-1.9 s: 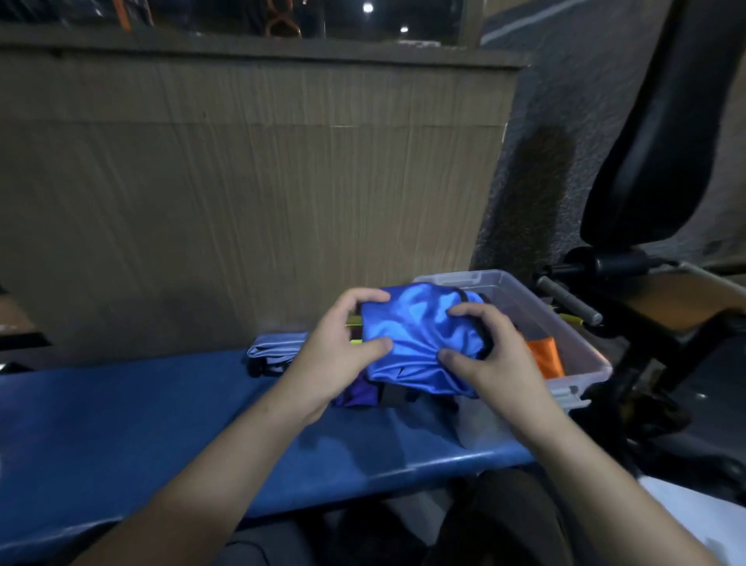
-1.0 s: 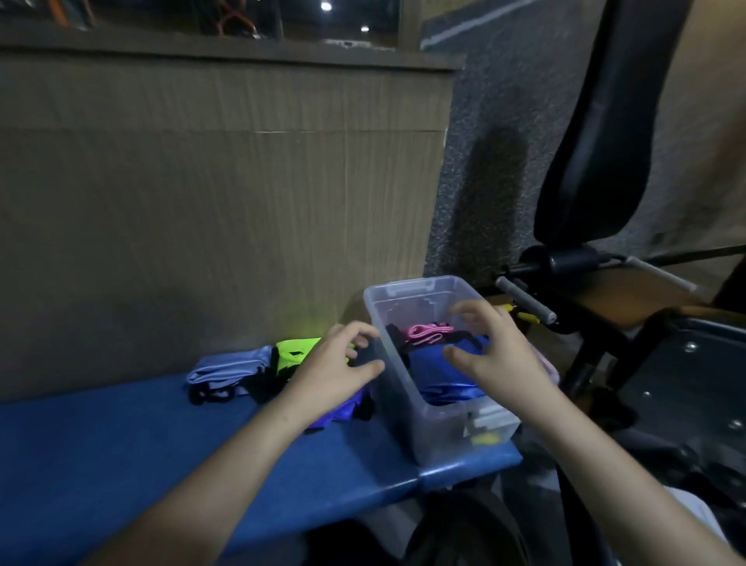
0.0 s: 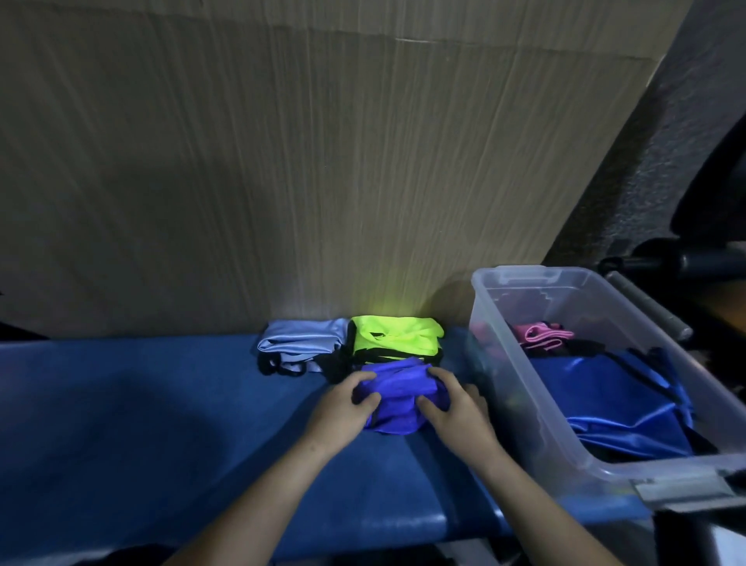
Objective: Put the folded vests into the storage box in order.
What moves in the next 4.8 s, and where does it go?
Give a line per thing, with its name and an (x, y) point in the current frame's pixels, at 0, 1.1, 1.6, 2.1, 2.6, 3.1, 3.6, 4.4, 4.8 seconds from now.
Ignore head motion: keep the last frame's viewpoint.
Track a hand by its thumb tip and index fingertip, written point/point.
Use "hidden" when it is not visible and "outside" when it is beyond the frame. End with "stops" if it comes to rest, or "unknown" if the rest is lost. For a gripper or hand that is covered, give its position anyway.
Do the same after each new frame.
purple satin vest: (400, 396) (576, 313) (598, 387) stops
light blue vest: (303, 343) (303, 343) (303, 343) (303, 343) (302, 340) (299, 365) (320, 371) (588, 289) (558, 314)
left hand: (376, 397)/(378, 378) (610, 345)/(611, 305) (518, 369)/(527, 347) (290, 361)/(295, 351) (260, 325)/(268, 325) (269, 383)/(277, 357) (287, 392)/(291, 353) (574, 307)/(573, 268) (519, 314)/(520, 292)
right hand: (418, 400)/(427, 371) (658, 346)/(677, 287) (642, 375)/(651, 320) (387, 371)/(386, 342) (322, 356)/(330, 339) (306, 368)/(317, 348) (346, 399)/(350, 371) (635, 316)/(647, 288) (613, 322)/(626, 286)

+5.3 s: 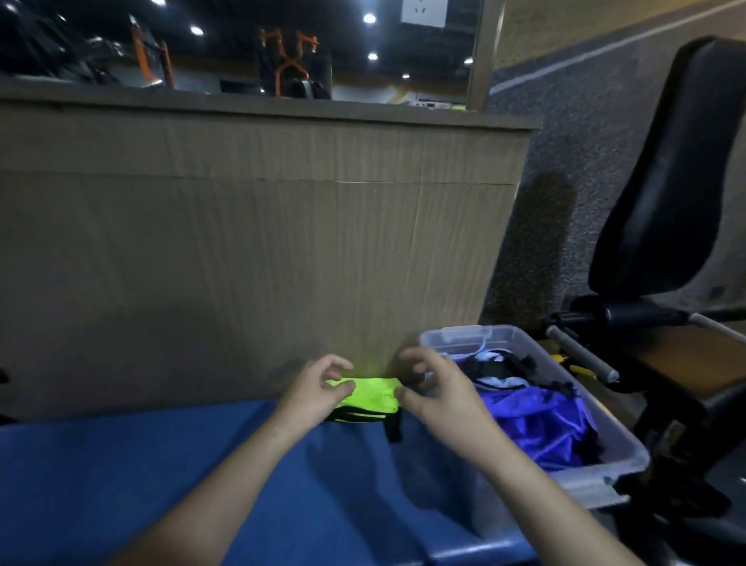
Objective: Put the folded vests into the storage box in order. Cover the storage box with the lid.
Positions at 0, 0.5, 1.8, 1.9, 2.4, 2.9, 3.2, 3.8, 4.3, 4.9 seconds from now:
neon yellow vest: (366, 397) (361, 393) (440, 377) (474, 385) (512, 360) (501, 376) stops
left hand: (352, 389)/(354, 374) (329, 393)/(330, 382) (425, 396)/(421, 355) (464, 403)/(458, 362) (509, 376)/(495, 342) (545, 421)/(551, 393) (699, 515)/(737, 500) outside outside outside
right hand: (395, 398)/(398, 363) (378, 407)/(387, 386) (462, 393)/(468, 357) (497, 401)/(503, 365) (542, 367)/(547, 336) (587, 412)/(594, 378) outside outside outside outside

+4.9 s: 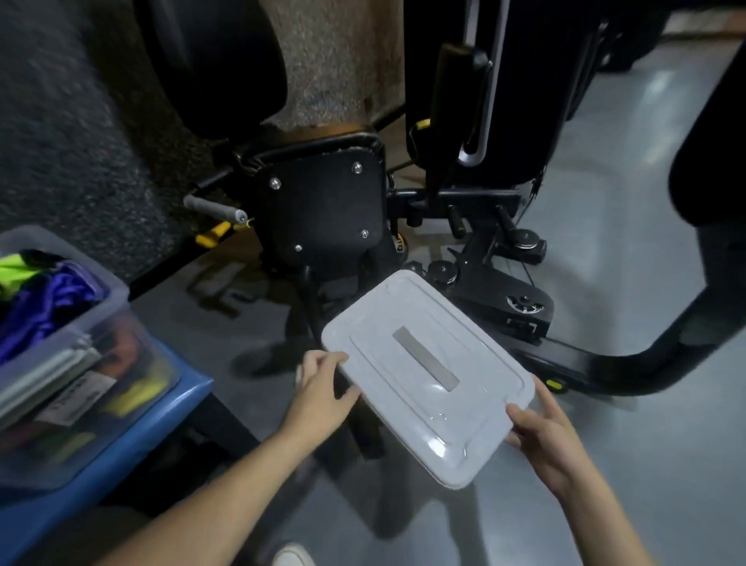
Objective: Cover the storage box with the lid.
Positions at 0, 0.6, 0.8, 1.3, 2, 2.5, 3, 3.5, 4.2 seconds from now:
white lid with grey handle: (425, 365) (160, 383) outside outside outside outside outside outside outside
clear plastic storage box: (70, 362) (70, 362) (70, 362) (70, 362) (70, 362) (127, 410) outside outside outside
left hand: (355, 386)/(348, 357) (52, 313)/(56, 283) outside outside outside outside outside unknown
right hand: (505, 415)/(510, 375) (375, 381)/(373, 307) (294, 340)/(286, 267) (29, 358)/(42, 298) (61, 334)/(102, 292) (72, 316)/(93, 287) outside outside outside

